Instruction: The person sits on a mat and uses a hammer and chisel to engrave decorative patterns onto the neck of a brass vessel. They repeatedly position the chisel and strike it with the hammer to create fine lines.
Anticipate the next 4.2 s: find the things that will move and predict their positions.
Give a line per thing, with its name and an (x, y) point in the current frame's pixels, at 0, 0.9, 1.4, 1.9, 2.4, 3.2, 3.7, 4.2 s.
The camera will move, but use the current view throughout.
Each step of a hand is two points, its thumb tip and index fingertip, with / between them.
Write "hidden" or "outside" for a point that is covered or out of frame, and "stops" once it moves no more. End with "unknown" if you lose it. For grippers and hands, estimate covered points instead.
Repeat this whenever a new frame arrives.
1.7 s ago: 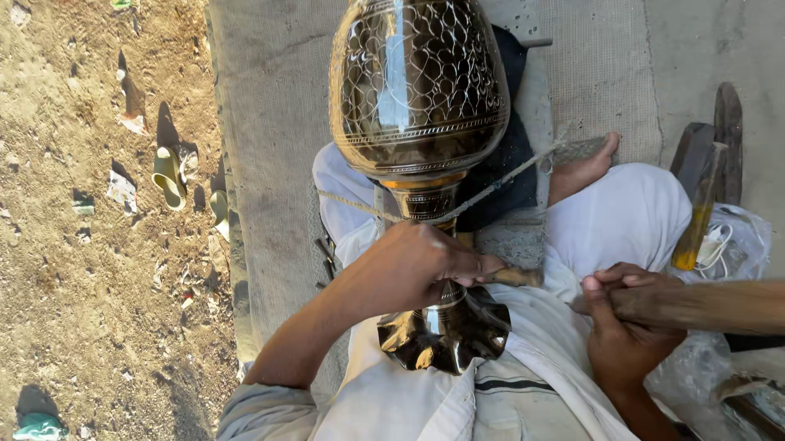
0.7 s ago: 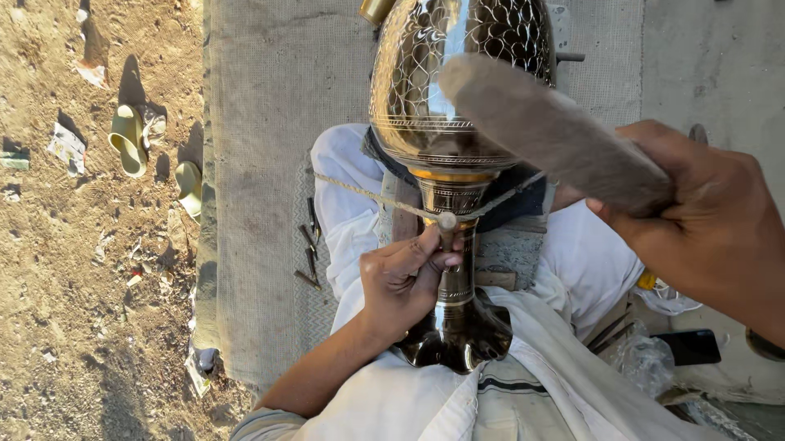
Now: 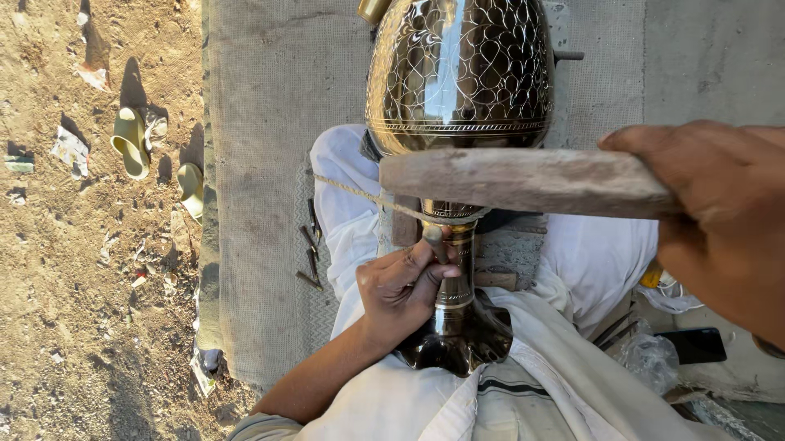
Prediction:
wooden mallet stick: (534, 183) (575, 261) (667, 340) (583, 235) (647, 162) (510, 218) (537, 239) (427, 330)
small engraving chisel: (435, 243) (498, 265) (516, 292) (464, 246) (472, 245) (443, 257) (378, 227) (382, 220)
left hand: (450, 263)/(445, 229) (441, 283)/(488, 256) (452, 294)/(504, 284) (453, 263)/(470, 234) (445, 261)/(468, 233) (434, 261)/(454, 247) (403, 253)/(380, 212) (399, 246)/(389, 208)
right hand: (656, 212)/(611, 156) (626, 290)/(615, 255) (595, 294)/(612, 302) (611, 261)/(624, 240) (598, 222)/(605, 192) (598, 224)/(574, 184) (592, 268)/(578, 225) (487, 363)/(490, 316)

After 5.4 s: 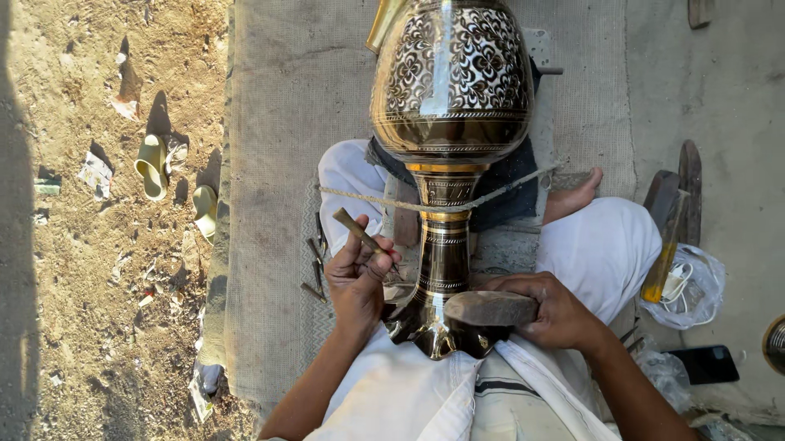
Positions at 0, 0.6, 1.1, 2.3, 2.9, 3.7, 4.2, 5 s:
wooden mallet stick: (493, 307) (458, 326) (539, 251) (547, 207) (518, 176) (549, 149) (523, 159) (488, 148)
small engraving chisel: (361, 234) (347, 239) (392, 206) (484, 214) (446, 213) (435, 209) (450, 208) (410, 207)
left hand: (386, 257)/(367, 218) (368, 257)/(346, 222) (412, 240)/(398, 193) (433, 248)/(480, 204) (433, 234)/(445, 195) (434, 228)/(439, 195) (439, 235)/(452, 192) (429, 232)/(415, 198)
right hand: (509, 324)/(480, 297) (501, 327)/(475, 288) (524, 299)/(531, 269) (594, 236)/(593, 202) (599, 193)/(572, 158) (642, 178)/(604, 129) (594, 177)/(568, 140) (595, 157)/(562, 130)

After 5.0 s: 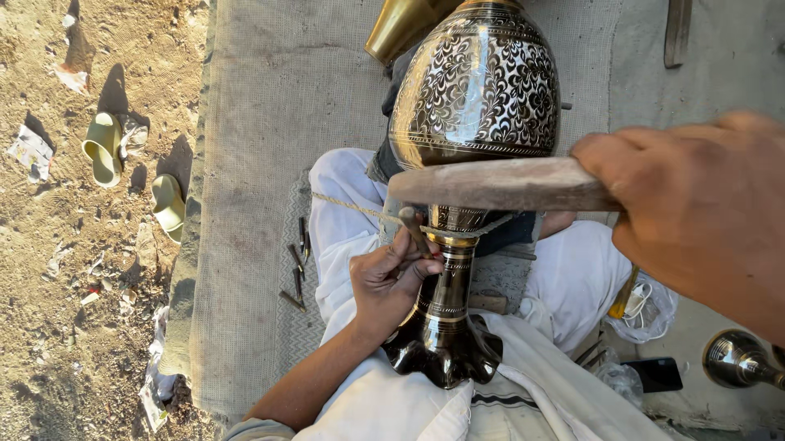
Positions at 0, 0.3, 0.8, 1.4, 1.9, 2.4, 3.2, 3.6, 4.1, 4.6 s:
wooden mallet stick: (505, 185) (541, 189) (658, 167) (582, 250) (691, 351) (583, 254) (524, 201) (524, 204) (579, 188) (560, 228)
small engraving chisel: (416, 232) (464, 238) (493, 239) (510, 258) (509, 291) (480, 246) (444, 242) (434, 248) (463, 241) (490, 246)
left hand: (432, 257)/(422, 223) (451, 260)/(465, 224) (439, 268)/(492, 226) (440, 280)/(506, 248) (439, 293)/(471, 289) (450, 265)/(481, 231) (437, 262)/(450, 227) (436, 267)/(441, 235) (442, 261)/(461, 228) (441, 275)/(482, 237)
right hand: (611, 208)/(581, 178) (635, 220)/(616, 171) (606, 243)/(612, 216) (599, 266)/(614, 252) (591, 304)/(628, 302) (601, 275)/(616, 261) (630, 218)/(587, 176) (625, 217)/(593, 183) (613, 237)/(592, 193) (609, 252)/(605, 215)

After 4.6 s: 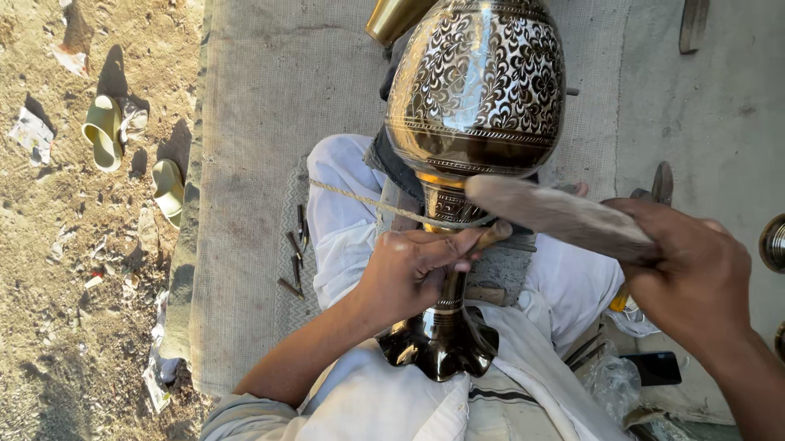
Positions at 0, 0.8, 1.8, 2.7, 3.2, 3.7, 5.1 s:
wooden mallet stick: (563, 219) (620, 321) (630, 264) (533, 218) (586, 286) (576, 266) (512, 214)
small engraving chisel: (489, 238) (514, 286) (424, 212) (460, 235) (504, 251) (463, 221) (430, 246)
left hand: (439, 266)/(481, 228) (446, 287)/(479, 282) (434, 247)/(431, 206) (442, 251)/(470, 220) (444, 272)/(478, 259) (451, 252)/(472, 217) (437, 258)/(439, 225)
right hand: (613, 246)/(611, 207) (582, 310)/(604, 299) (551, 293)/(571, 282) (611, 244)/(603, 210) (550, 287)/(566, 275) (547, 290)/(563, 281) (623, 235)/(592, 190)

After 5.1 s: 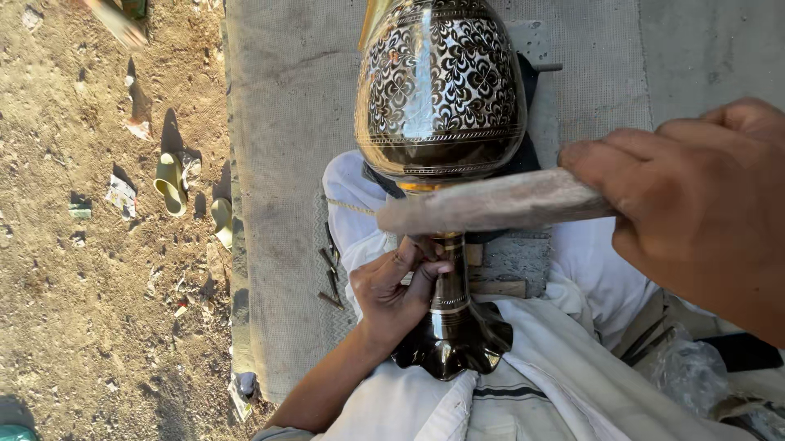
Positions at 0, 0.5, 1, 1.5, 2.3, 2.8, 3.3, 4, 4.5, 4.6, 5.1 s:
wooden mallet stick: (500, 203) (521, 205) (637, 204) (562, 272) (604, 257) (566, 200) (502, 204) (512, 201) (566, 201) (627, 166) (602, 265)
small engraving chisel: (426, 247) (449, 243) (489, 242) (509, 260) (482, 232) (444, 234) (444, 244) (440, 245) (471, 247) (480, 250) (506, 271)
left hand: (439, 258)/(428, 226) (440, 262)/(446, 229) (462, 272)/(461, 262) (451, 282)/(494, 252) (455, 260)/(482, 238) (443, 253)/(443, 222) (448, 258)/(447, 231) (447, 264)/(438, 233) (451, 274)/(462, 240) (446, 278)/(471, 241) (444, 293)/(472, 281)
right hand: (622, 208)/(579, 165) (630, 219)/(590, 185) (594, 266)/(591, 235) (564, 293)/(582, 277) (570, 289)/(586, 275) (624, 224)/(621, 191) (603, 203)/(568, 163) (601, 207)/(574, 168) (618, 228)/(609, 195) (613, 231)/(621, 196) (609, 276)/(617, 266)

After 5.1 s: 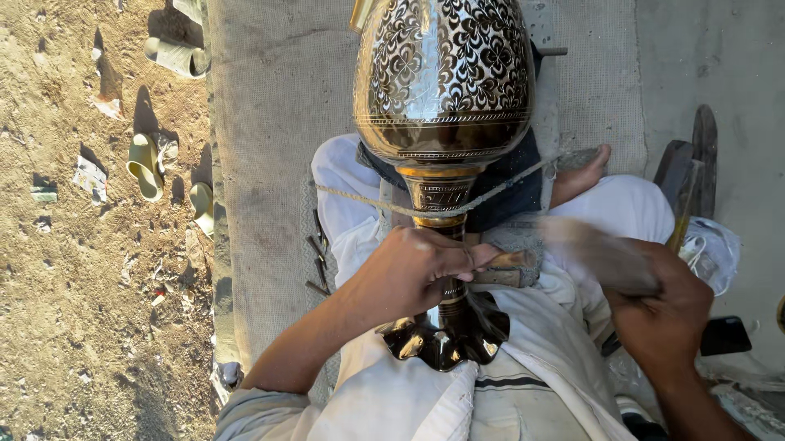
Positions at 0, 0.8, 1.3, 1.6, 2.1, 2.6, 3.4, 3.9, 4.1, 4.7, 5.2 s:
wooden mallet stick: (599, 255) (646, 262) (669, 162) (586, 208) (550, 208) (514, 204) (598, 184) (652, 272) (672, 303) (604, 266) (629, 213)
small engraving chisel: (505, 261) (467, 227) (486, 235) (489, 236) (481, 236) (435, 248) (505, 256) (513, 273) (518, 278) (492, 276) (241, 257)
left hand: (441, 283)/(471, 270) (457, 252)/(469, 221) (439, 258)/(480, 222) (442, 264)/(482, 226) (436, 269)/(474, 223) (429, 257)/(438, 229) (443, 277)/(488, 246) (443, 278)/(469, 277) (442, 281)/(478, 277) (449, 266)/(473, 276) (258, 251)/(246, 242)
right hand: (605, 266)/(613, 256) (594, 277)/(609, 267) (601, 222)/(618, 174) (613, 223)/(601, 196) (601, 217)/(604, 186) (612, 205)/(578, 183) (658, 214)/(651, 180) (600, 276)/(614, 251) (603, 280)/(613, 266) (590, 277)/(607, 265) (586, 253)/(603, 252)

